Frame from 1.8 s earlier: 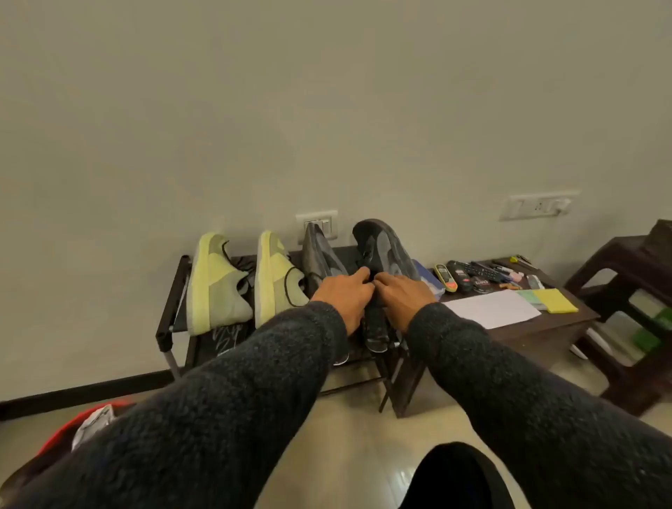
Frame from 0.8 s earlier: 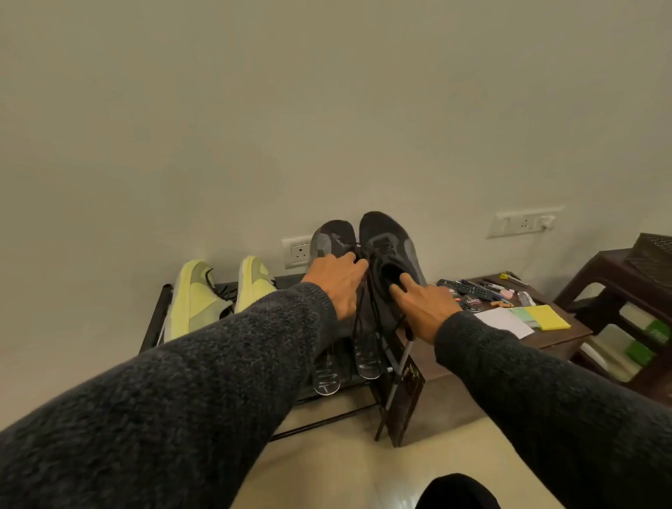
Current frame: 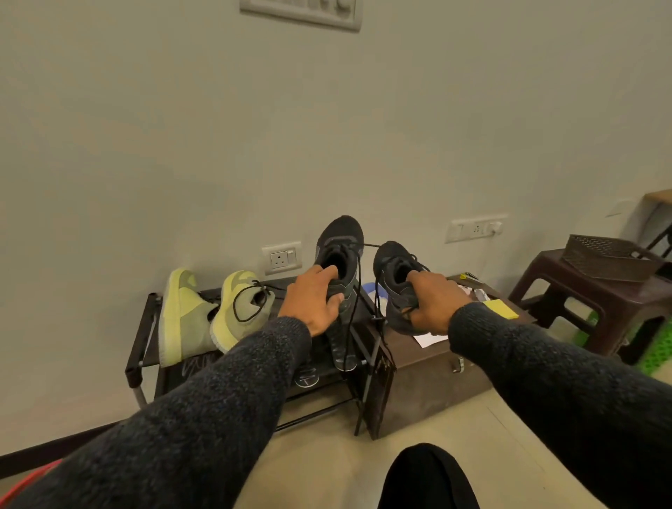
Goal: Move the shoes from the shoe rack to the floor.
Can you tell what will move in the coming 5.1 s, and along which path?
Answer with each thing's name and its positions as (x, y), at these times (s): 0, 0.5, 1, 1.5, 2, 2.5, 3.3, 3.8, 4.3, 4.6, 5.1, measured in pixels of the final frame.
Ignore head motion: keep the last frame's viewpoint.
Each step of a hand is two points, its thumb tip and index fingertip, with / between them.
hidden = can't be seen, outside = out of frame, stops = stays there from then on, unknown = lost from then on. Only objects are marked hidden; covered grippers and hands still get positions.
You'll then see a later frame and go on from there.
black sneaker: (338, 262) (410, 279) (380, 404) (354, 464) (368, 470) (360, 452) (347, 466) (338, 476) stops
black sneaker: (399, 283) (452, 313) (458, 414) (412, 468) (397, 459) (393, 455) (365, 457) (340, 458) stops
yellow and grey sneaker: (184, 318) (184, 318) (184, 318) (184, 318) (184, 318) (184, 318) (184, 318) (181, 302) (185, 304) (168, 309) (78, 344)
yellow and grey sneaker: (242, 311) (242, 311) (242, 311) (242, 311) (242, 311) (242, 311) (242, 311) (247, 311) (256, 309) (253, 301) (187, 301)
left hand: (343, 294)/(338, 282) (404, 306)/(400, 290) (397, 388)/(385, 377) (369, 458)/(359, 448) (374, 494)/(370, 484) (376, 483)/(372, 465) (253, 363)/(238, 363) (223, 335)/(214, 316) (209, 346)/(209, 328) (196, 319)/(188, 307) (102, 420)/(81, 421)
right hand: (405, 314)/(406, 293) (446, 320)/(448, 295) (444, 387)/(449, 379) (416, 468)/(419, 452) (395, 470)/(402, 464) (370, 464)/(379, 468) (282, 344)/(282, 337) (234, 325)/(253, 302) (259, 326)/(266, 315) (247, 329)/(251, 304) (194, 376)/(183, 355)

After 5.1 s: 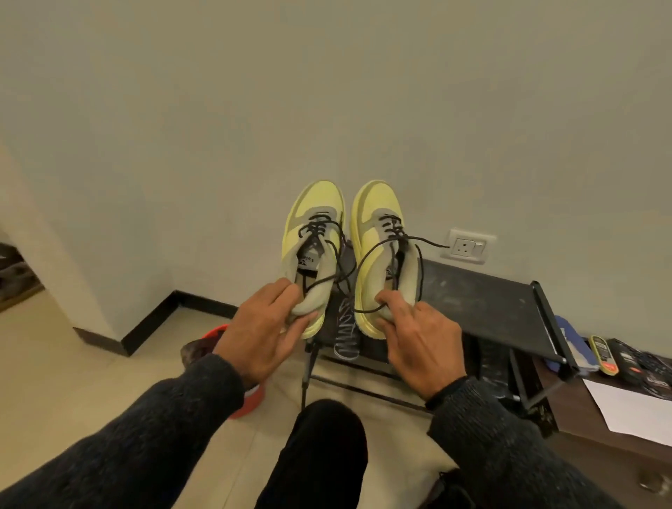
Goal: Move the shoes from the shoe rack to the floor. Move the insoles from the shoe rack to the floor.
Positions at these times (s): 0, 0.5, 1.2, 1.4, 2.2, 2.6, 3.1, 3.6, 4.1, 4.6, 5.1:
yellow and grey sneaker: (313, 252) (171, 372) outside outside outside (146, 507) stops
yellow and grey sneaker: (382, 252) (238, 351) outside (185, 508) (192, 481) stops
black insole with faint white scribbles: (495, 367) (495, 367) (495, 367) (495, 367) (495, 367) (495, 367) (495, 367) (493, 370) (511, 402) (536, 439) (595, 440)
black insole with faint white scribbles: (445, 360) (445, 360) (445, 360) (445, 360) (445, 360) (445, 360) (445, 360) (451, 357) (462, 380) (458, 405) (449, 384)
left hand: (313, 318)/(305, 311) (183, 409)/(162, 415) outside outside (284, 361)/(290, 353) (377, 373)/(376, 377) (442, 369)/(442, 377) (450, 369)/(447, 374) (456, 420)/(454, 429) outside outside
right hand: (381, 321)/(382, 299) (247, 406)/(229, 383) outside outside (293, 357)/(287, 357) (414, 392)/(416, 389) (491, 374)/(487, 387) (487, 392)/(488, 395) (498, 462)/(496, 450) outside outside

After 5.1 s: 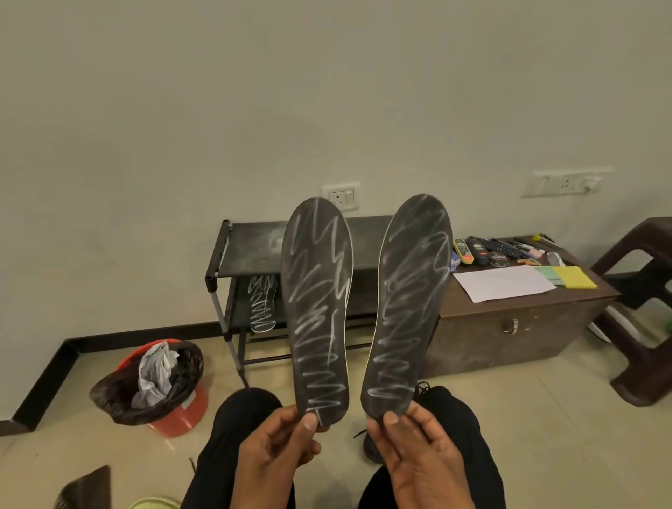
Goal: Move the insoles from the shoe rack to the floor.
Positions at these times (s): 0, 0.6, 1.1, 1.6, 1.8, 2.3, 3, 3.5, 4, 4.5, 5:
black insole with faint white scribbles: (407, 304) (360, 396) (358, 388) (356, 391) (356, 389) (349, 422) stops
black insole with faint white scribbles: (317, 310) (317, 390) (329, 391) (329, 392) (328, 389) (319, 396) stops
black insole with bright white zigzags: (262, 303) (262, 303) (262, 303) (262, 303) (262, 303) (262, 303) (262, 305) (279, 310) (301, 349) (276, 329) (243, 401)
black insole with bright white zigzags: (311, 297) (311, 297) (311, 297) (311, 297) (311, 297) (311, 297) (310, 297) (319, 308) (368, 338) (352, 310) (301, 366)
left hand: (312, 422)/(317, 414) (320, 422)/(323, 425) (327, 418)/(329, 421) (335, 422)/(317, 423) (328, 412)/(322, 409) (299, 323)/(287, 336) (263, 324)/(260, 325) (288, 321)/(291, 323) (313, 441)/(304, 427) (296, 437)/(278, 421) (254, 444)/(250, 440)
right hand: (381, 424)/(390, 403) (351, 433)/(357, 427) (355, 417)/(358, 415) (344, 417)/(351, 418) (350, 419)/(351, 423) (327, 320)/(325, 330) (312, 315)/(315, 318) (327, 336)/(327, 336) (362, 427)/(371, 415) (339, 434)/(348, 413) (300, 443)/(301, 432)

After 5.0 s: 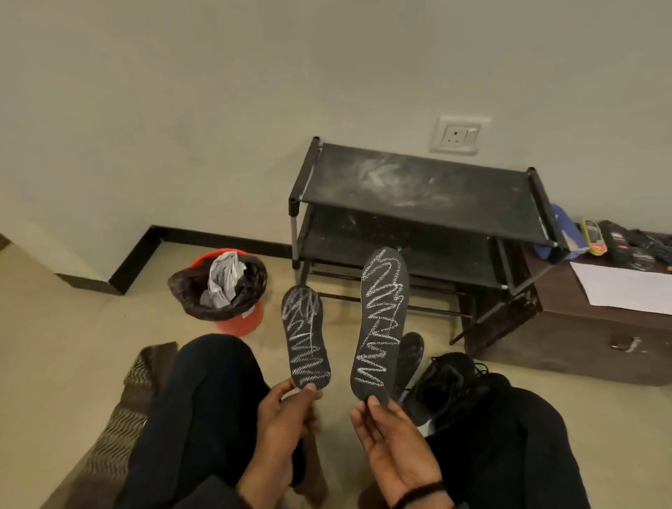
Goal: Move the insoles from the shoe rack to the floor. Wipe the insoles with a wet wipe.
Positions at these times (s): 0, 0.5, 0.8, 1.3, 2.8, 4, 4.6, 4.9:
black insole with bright white zigzags: (306, 337) (309, 351) (313, 346) (316, 336) hidden (329, 343) stops
black insole with bright white zigzags: (380, 325) (347, 347) (344, 343) (341, 348) hidden (348, 344) stops
white wet wipe: hidden hidden hidden hidden (562, 231) (601, 220) (391, 376) (384, 371)
left hand: (314, 388)/(310, 381) (311, 370)/(308, 372) (310, 364)/(304, 364) (331, 342)/(321, 349) (583, 279)/(586, 267) (551, 232)/(552, 227) (371, 364)/(386, 362) (367, 359)/(380, 356)
right hand: (363, 405)/(365, 394) (345, 381)/(345, 376) (345, 374)/(344, 369) (347, 366)/(342, 368) (592, 233)/(589, 231) (602, 227)/(611, 226) (426, 363)/(431, 356) (393, 379)/(402, 364)

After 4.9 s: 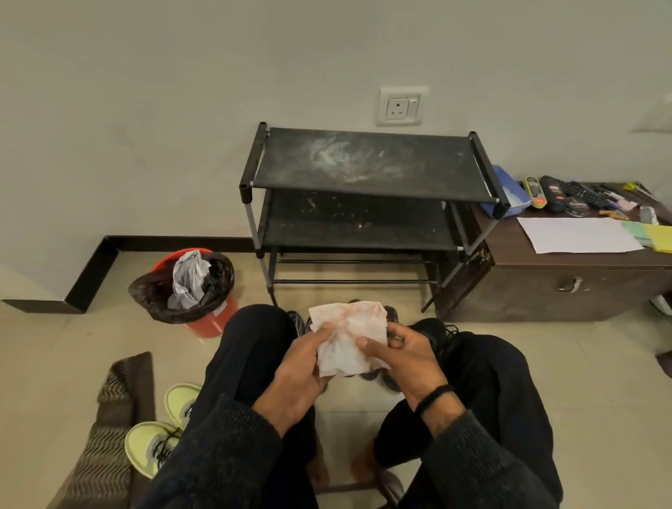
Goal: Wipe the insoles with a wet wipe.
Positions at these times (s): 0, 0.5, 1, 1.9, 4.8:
white wet wipe: (349, 337) (399, 308) (349, 323) (361, 334) (431, 263)
left hand: (332, 328)/(345, 325) (349, 316)/(352, 319) (344, 324)/(352, 317) (363, 348)/(358, 319) unknown
right hand: (357, 343)/(366, 329) (397, 320)/(400, 314) (368, 325)/(391, 314) (373, 348)/(382, 316) (428, 258)/(431, 268)

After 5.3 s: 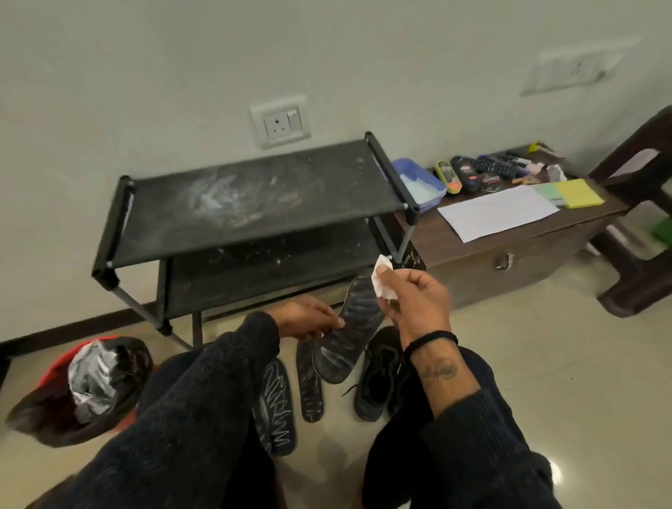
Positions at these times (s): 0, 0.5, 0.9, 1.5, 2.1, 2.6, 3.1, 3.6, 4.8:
black insole with faint white scribbles: (352, 329) (446, 374) (476, 325) (447, 273) (445, 281) (445, 282) (447, 281) stops
white wet wipe: (383, 278) (500, 307) (507, 286) (476, 233) (452, 231) (434, 244) (433, 243) (432, 244) (463, 245)
left hand: (342, 325)/(339, 331) (427, 372)/(420, 370) (464, 328)/(457, 331) (447, 267)/(440, 242) (444, 274)/(433, 245) (443, 274)/(434, 252) (442, 274)/(432, 254) (443, 272)/(433, 257) (441, 267)/(435, 256)
right hand: (378, 270)/(389, 278) (493, 285)/(513, 301) (500, 274)/(511, 285) (473, 225)/(479, 222) (449, 232)/(450, 223) (431, 242)/(430, 242) (431, 243)/(429, 239) (427, 247)/(425, 241) (462, 246)/(459, 244)

